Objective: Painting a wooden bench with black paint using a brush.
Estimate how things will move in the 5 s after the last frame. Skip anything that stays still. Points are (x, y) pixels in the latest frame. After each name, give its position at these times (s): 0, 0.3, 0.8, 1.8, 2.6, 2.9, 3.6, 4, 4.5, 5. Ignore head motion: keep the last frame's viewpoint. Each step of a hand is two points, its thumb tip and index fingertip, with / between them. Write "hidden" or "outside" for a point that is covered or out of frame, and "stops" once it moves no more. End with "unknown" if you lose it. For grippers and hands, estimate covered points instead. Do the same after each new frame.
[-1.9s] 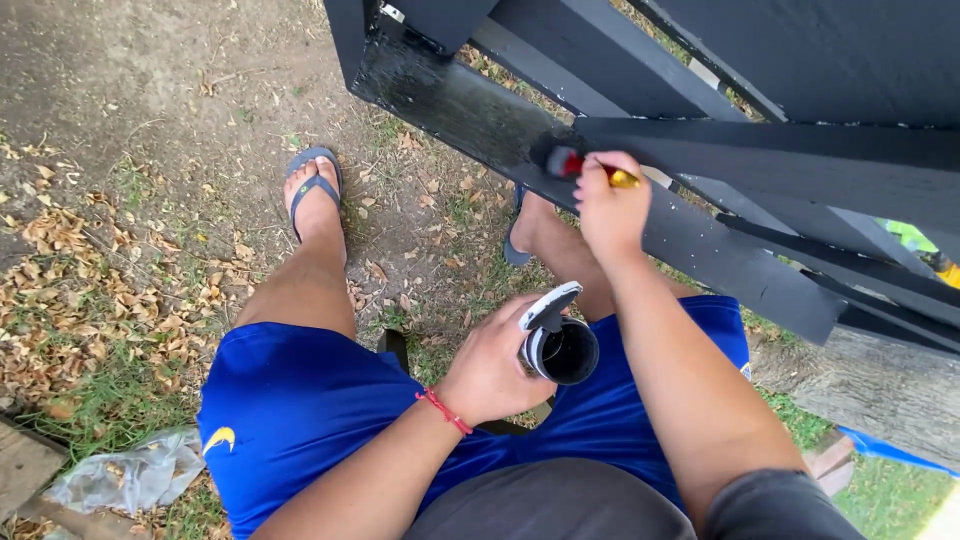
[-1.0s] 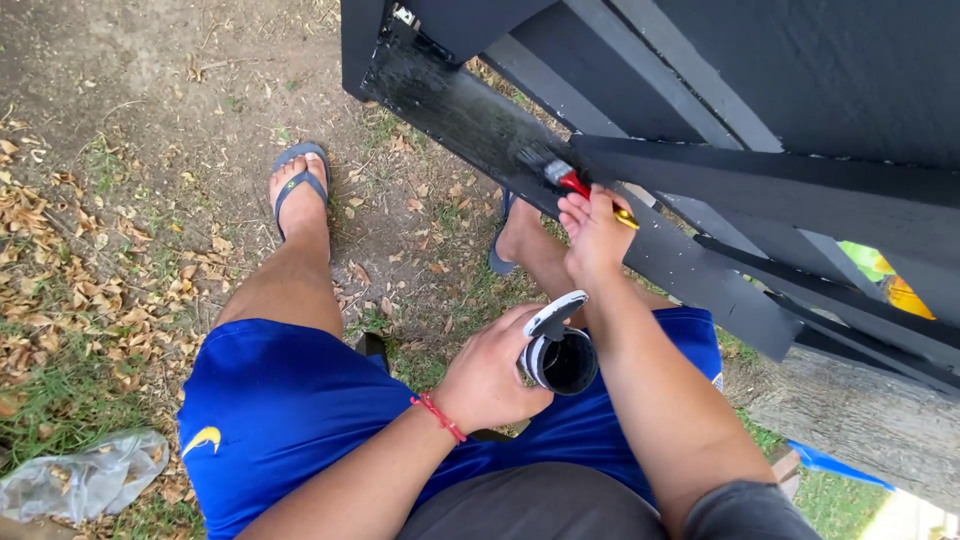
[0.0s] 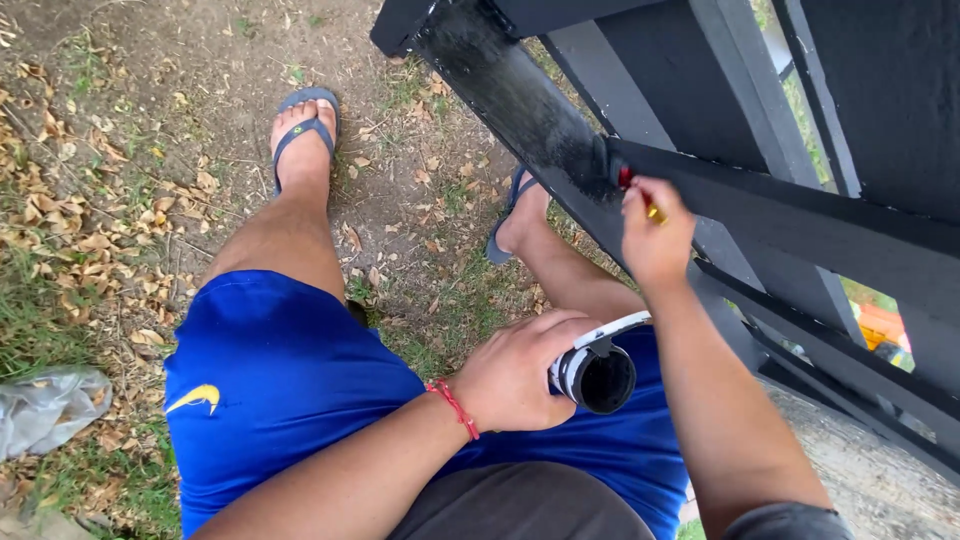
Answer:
paintbrush with red and yellow handle: (629, 181) (654, 224) (598, 192) (588, 138) (586, 159) (598, 219) (534, 89) (610, 206) (596, 191) (635, 233)
small black paint container with attached white lid: (593, 375) (588, 380) (585, 389) (589, 401) (591, 408) (589, 408) (587, 417) stops
left hand: (562, 397)/(604, 325) (556, 401)/(601, 331) (556, 406)/(599, 341) (561, 406)/(605, 355) (566, 410)/(608, 361) (566, 413)/(608, 363) (558, 424)/(609, 371) (563, 427)/(607, 375) (559, 427)/(608, 378) (570, 421)/(613, 374)
right hand: (630, 193)/(629, 181) (652, 235)/(649, 230) (604, 222)/(598, 205) (604, 146)/(594, 143) (604, 158)/(592, 154) (613, 217)/(601, 222) (561, 90)/(551, 90) (626, 203)/(618, 209) (608, 189)/(596, 189) (653, 233)/(639, 236)

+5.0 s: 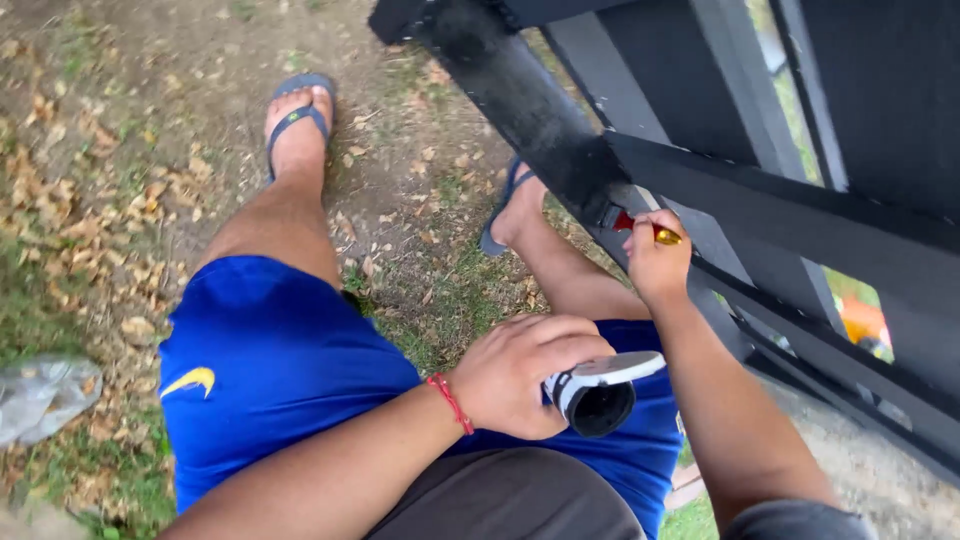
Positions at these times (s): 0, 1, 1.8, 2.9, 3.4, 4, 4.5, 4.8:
paintbrush with red and yellow handle: (629, 224) (626, 220) (609, 216) (596, 211) (579, 267) (629, 227) (617, 201) (639, 218)
small black paint container with attached white lid: (590, 399) (596, 402) (599, 389) (607, 390) stops
left hand: (566, 403)/(609, 357) (577, 405)/(617, 360) (591, 395)/(621, 345) (591, 396)/(632, 345) (591, 394)/(632, 344) (589, 397)/(631, 345) (592, 401)/(630, 350) (589, 403)/(631, 357)
right hand: (646, 223)/(633, 226) (640, 225)/(629, 226) (609, 238)/(608, 232) (611, 206)/(599, 206) (583, 272)/(581, 267) (648, 228)/(637, 227) (640, 208)/(632, 206) (661, 224)/(649, 222)

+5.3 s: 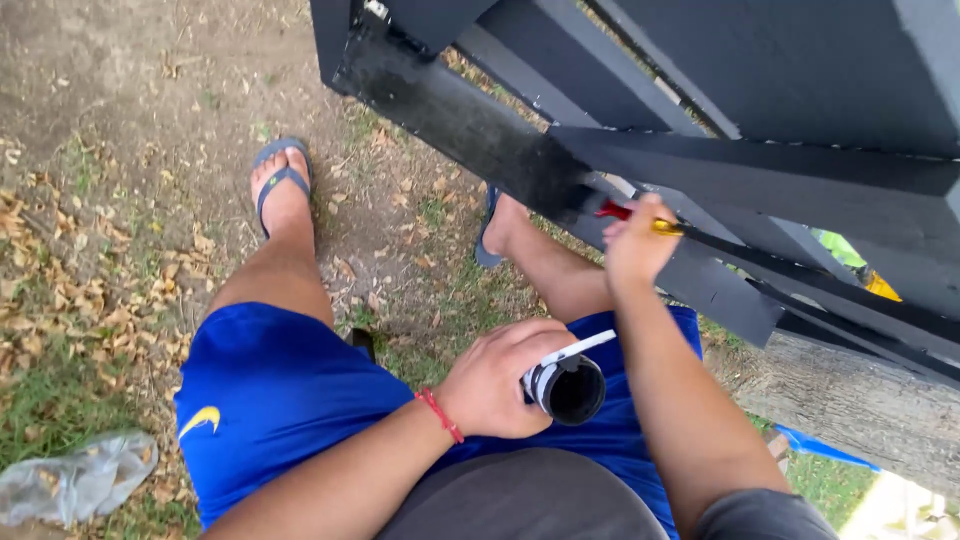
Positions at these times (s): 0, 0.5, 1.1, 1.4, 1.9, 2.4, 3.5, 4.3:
paintbrush with red and yellow handle: (617, 212) (591, 211) (614, 206) (594, 206) (611, 218) (605, 216) (588, 195) (559, 205)
right hand: (643, 201)/(624, 205) (613, 202)/(603, 225) (626, 199)/(615, 226) (604, 194)/(600, 215) (612, 236)/(602, 244) (626, 214)/(621, 217) (582, 229)/(584, 225) (565, 240)/(569, 237)

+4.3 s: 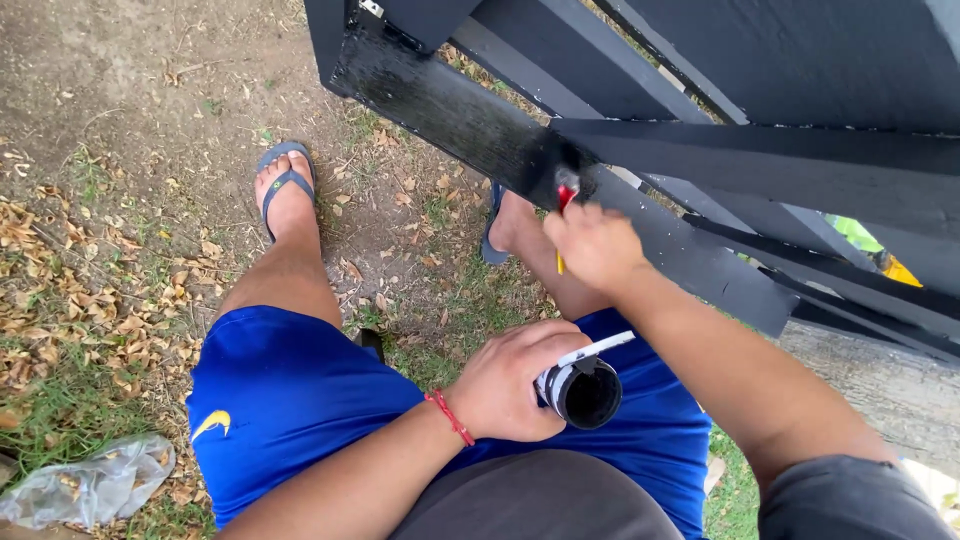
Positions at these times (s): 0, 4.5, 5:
paintbrush with red and yellow handle: (566, 198) outside outside
small black paint container with attached white lid: (579, 390) outside outside
left hand: (561, 406)/(590, 350) outside outside
right hand: (572, 234)/(576, 230) outside unknown

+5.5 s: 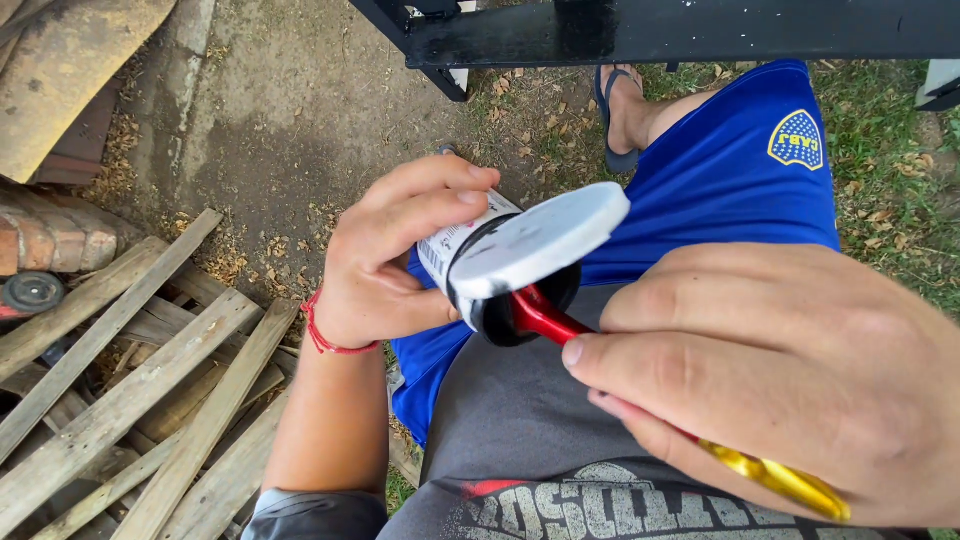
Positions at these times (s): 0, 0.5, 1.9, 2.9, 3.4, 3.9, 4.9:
paintbrush with red and yellow handle: (573, 336) (575, 313) (628, 307) (563, 267) (616, 286) (798, 179) outside
small black paint container with attached white lid: (498, 267) (509, 259) (481, 233) (490, 214) (502, 229) (493, 196) (568, 148)
left hand: (479, 292)/(481, 206) (489, 290)/(491, 191) (483, 241)/(453, 178) (479, 252)/(450, 158) (489, 252)/(473, 158) (516, 231)/(479, 137) (586, 169)/(570, 126)
right hand: (615, 383)/(582, 354) (565, 376)/(587, 326) (615, 360)/(622, 368) (599, 330)/(558, 287) (688, 345)/(622, 316) (918, 194)/(897, 153) outside

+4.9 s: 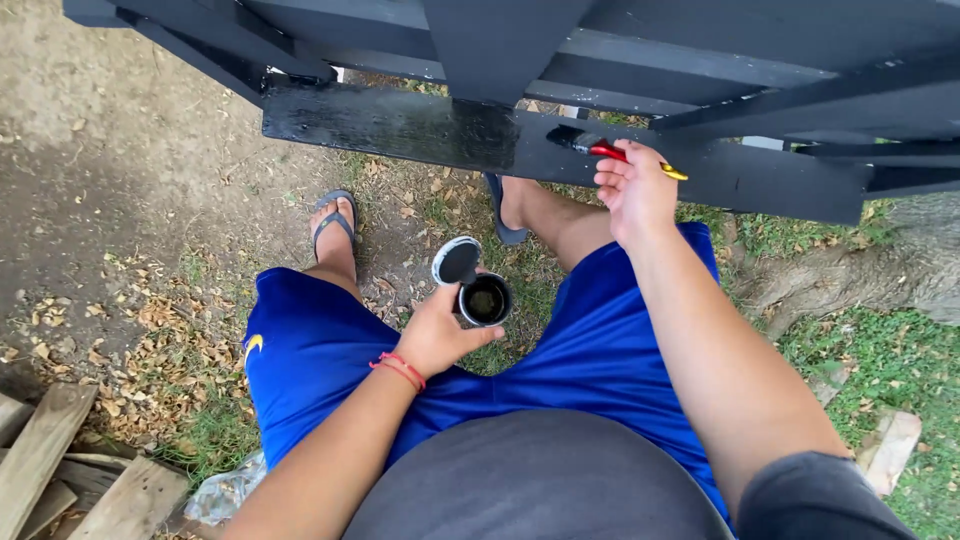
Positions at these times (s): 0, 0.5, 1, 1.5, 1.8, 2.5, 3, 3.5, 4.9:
paintbrush with red and yellow handle: (609, 152) (563, 124) (599, 131) (568, 131) (603, 122) (568, 136) (626, 138) (544, 154) (571, 158)
left hand: (504, 331)/(482, 270) (499, 319)/(483, 269) (500, 322)/(484, 272) (499, 323)/(485, 280) (498, 325)/(484, 283) (499, 326)/(486, 285) (498, 327)/(485, 288) (498, 329)/(489, 284) (486, 340)/(485, 289)
right hand: (628, 147)/(616, 144) (574, 127)/(567, 120) (605, 128)/(601, 126) (578, 121)/(571, 121) (618, 117)/(610, 117) (584, 131)/(579, 132) (641, 134)/(632, 132) (559, 143)/(551, 143) (576, 154)/(575, 154)

